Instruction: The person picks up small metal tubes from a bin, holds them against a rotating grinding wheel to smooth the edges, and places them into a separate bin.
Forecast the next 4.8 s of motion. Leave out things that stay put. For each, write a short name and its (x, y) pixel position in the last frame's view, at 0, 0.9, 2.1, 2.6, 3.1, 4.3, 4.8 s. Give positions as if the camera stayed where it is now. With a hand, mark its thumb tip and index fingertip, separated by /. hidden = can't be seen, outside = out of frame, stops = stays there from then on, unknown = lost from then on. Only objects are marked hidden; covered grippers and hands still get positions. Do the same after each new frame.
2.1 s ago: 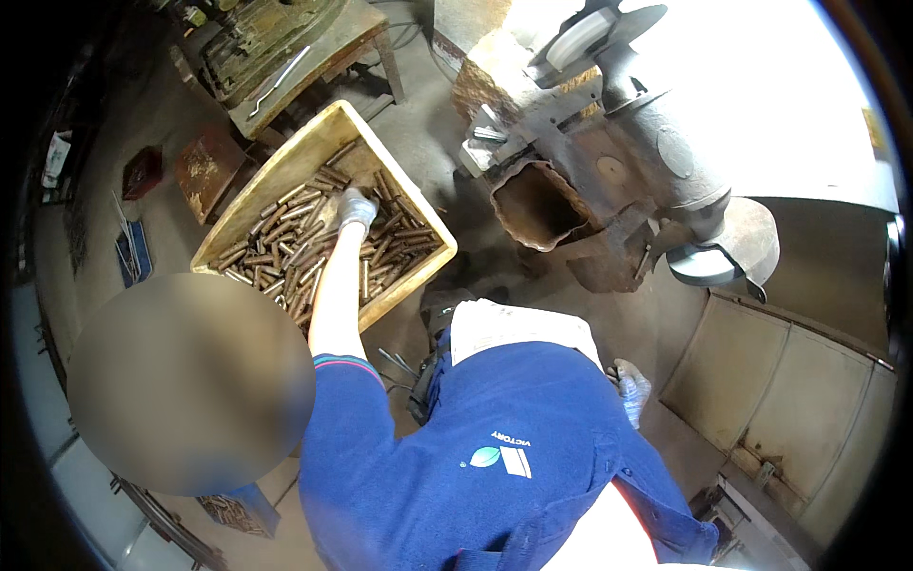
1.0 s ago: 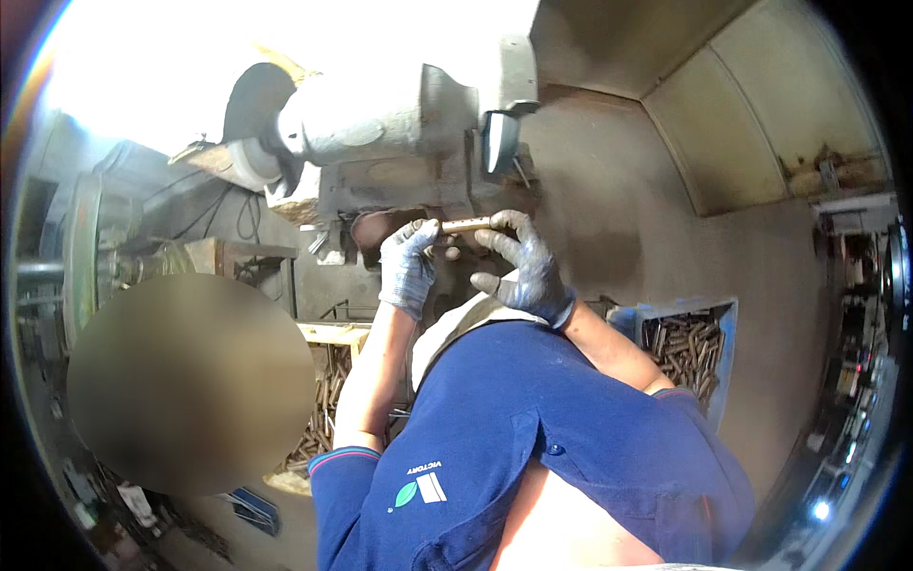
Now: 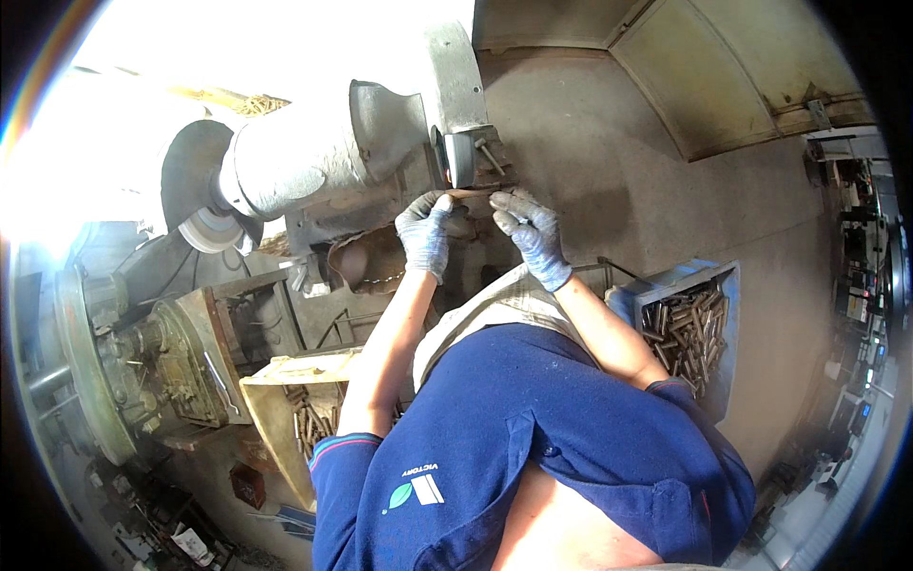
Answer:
small metal tube: (472, 193) (438, 193) (470, 208) (481, 191) (443, 194) (476, 225) (651, 258)
left hand: (449, 199)/(449, 195) (418, 196)/(419, 196) (438, 216)/(439, 214) (459, 196)/(462, 194) (420, 199)/(422, 199) (444, 241)/(441, 226) (398, 242)/(398, 238)
right hand: (497, 216)/(496, 201) (469, 207)/(464, 198) (497, 246)/(498, 220) (504, 209)/(506, 197) (465, 212)/(466, 200) (500, 283)/(508, 237) (632, 286)/(650, 270)

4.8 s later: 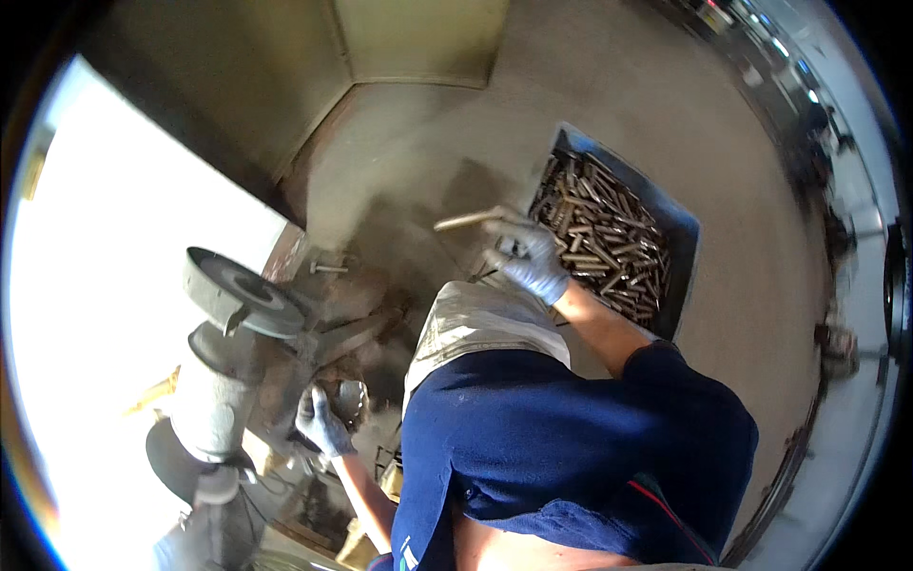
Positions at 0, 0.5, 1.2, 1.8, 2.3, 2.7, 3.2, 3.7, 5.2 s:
small metal tube: hidden hidden hidden hidden (347, 518) (312, 429) (316, 377) (333, 350) (314, 327)
left hand: (317, 389)/(317, 385) (312, 400)/(312, 395) (399, 513)/(396, 513) (388, 500)/(387, 503) (346, 539)/(339, 534) (295, 447)/(291, 430) (320, 400)/(314, 384) (333, 369)/(330, 357) (308, 343)/(307, 341)
right hand: (477, 256)/(478, 228) (509, 231)/(512, 220) (409, 304)/(403, 294) (428, 303)/(423, 293) (380, 435)/(357, 437) (352, 440)/(334, 439) (364, 386)/(336, 353) (364, 364)/(350, 343) (333, 322)/(330, 316)

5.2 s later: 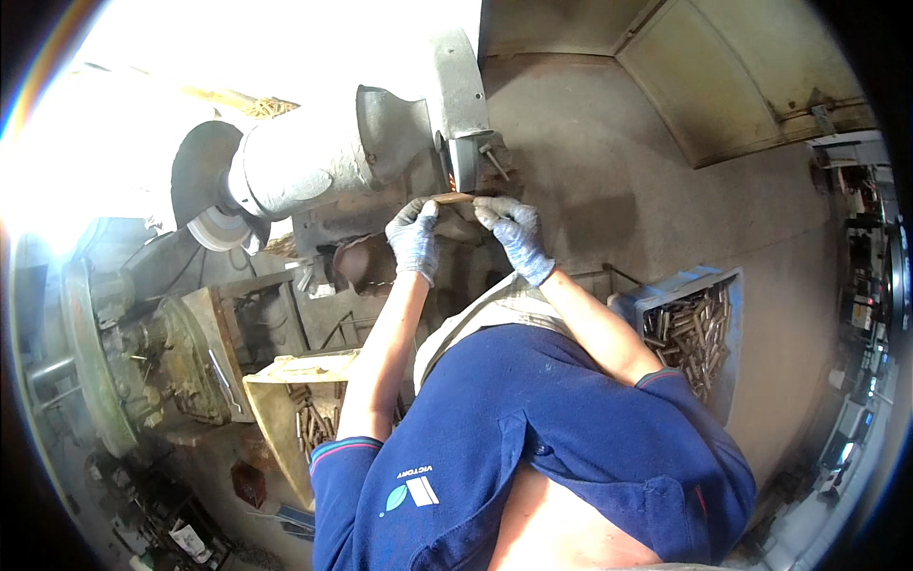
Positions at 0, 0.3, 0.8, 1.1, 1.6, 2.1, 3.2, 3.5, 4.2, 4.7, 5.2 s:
small metal tube: (454, 198) (481, 194) (436, 199) (454, 225) (465, 222) (481, 197) (442, 196) (502, 227) (690, 333) hidden hidden
left hand: (432, 204)/(432, 201) (452, 198)/(455, 196) (413, 208)/(416, 206) (424, 242)/(424, 233) (434, 231)/(435, 226) (458, 206)/(462, 204) (425, 204)/(427, 204) (468, 243)/(465, 228) (486, 249)/(481, 253) (456, 256)/(453, 259) (361, 297)/(361, 290)
right hand: (480, 213)/(478, 205) (497, 206)/(496, 203) (462, 218)/(459, 206) (485, 278)/(484, 234) (495, 282)/(496, 236) (503, 224)/(507, 202) (466, 216)/(470, 199) (523, 279)/(531, 239) (702, 361)/(695, 347) (599, 280)/(605, 285) (545, 287)/(550, 283)

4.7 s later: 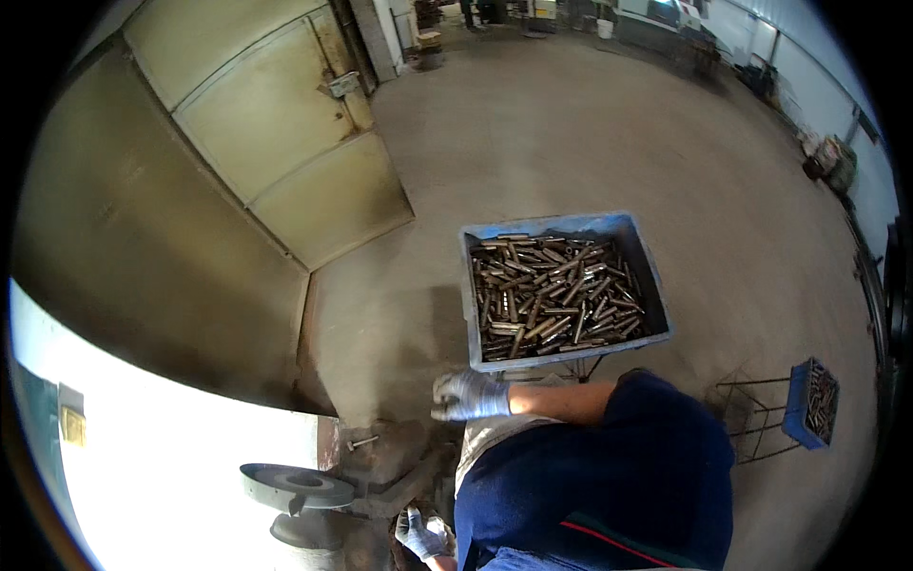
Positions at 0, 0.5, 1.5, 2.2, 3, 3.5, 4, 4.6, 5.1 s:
small metal tube: hidden hidden hidden hidden outside (385, 513) (387, 486) (375, 488) (367, 480)
left hand: (412, 506)/(416, 507) outside outside outside outside (386, 529)/(390, 521) (404, 513)/(397, 509) (383, 508)/(382, 505) (371, 495)/(367, 492)
right hand: (437, 415)/(448, 403) (446, 450)/(445, 444) (452, 425)/(452, 418) (466, 411)/(467, 411) (441, 545)/(414, 550) (419, 520)/(394, 506) (411, 478)/(398, 472) (398, 486)/(383, 481) (382, 472)/(373, 468)

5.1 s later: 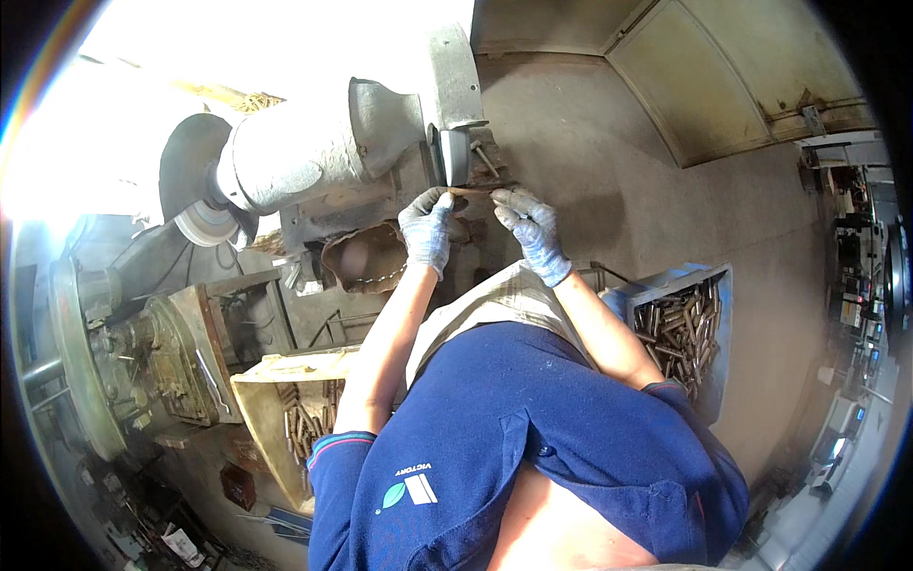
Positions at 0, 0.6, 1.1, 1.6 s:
small metal tube: (474, 191) (475, 189) (430, 193) (461, 229)
left hand: (451, 197)/(451, 191) (448, 194)/(451, 193) (408, 201)/(411, 199) (425, 243)/(428, 233)
right hand: (497, 212)/(495, 198) (495, 202)/(491, 199) (457, 213)/(453, 201) (487, 289)/(494, 243)

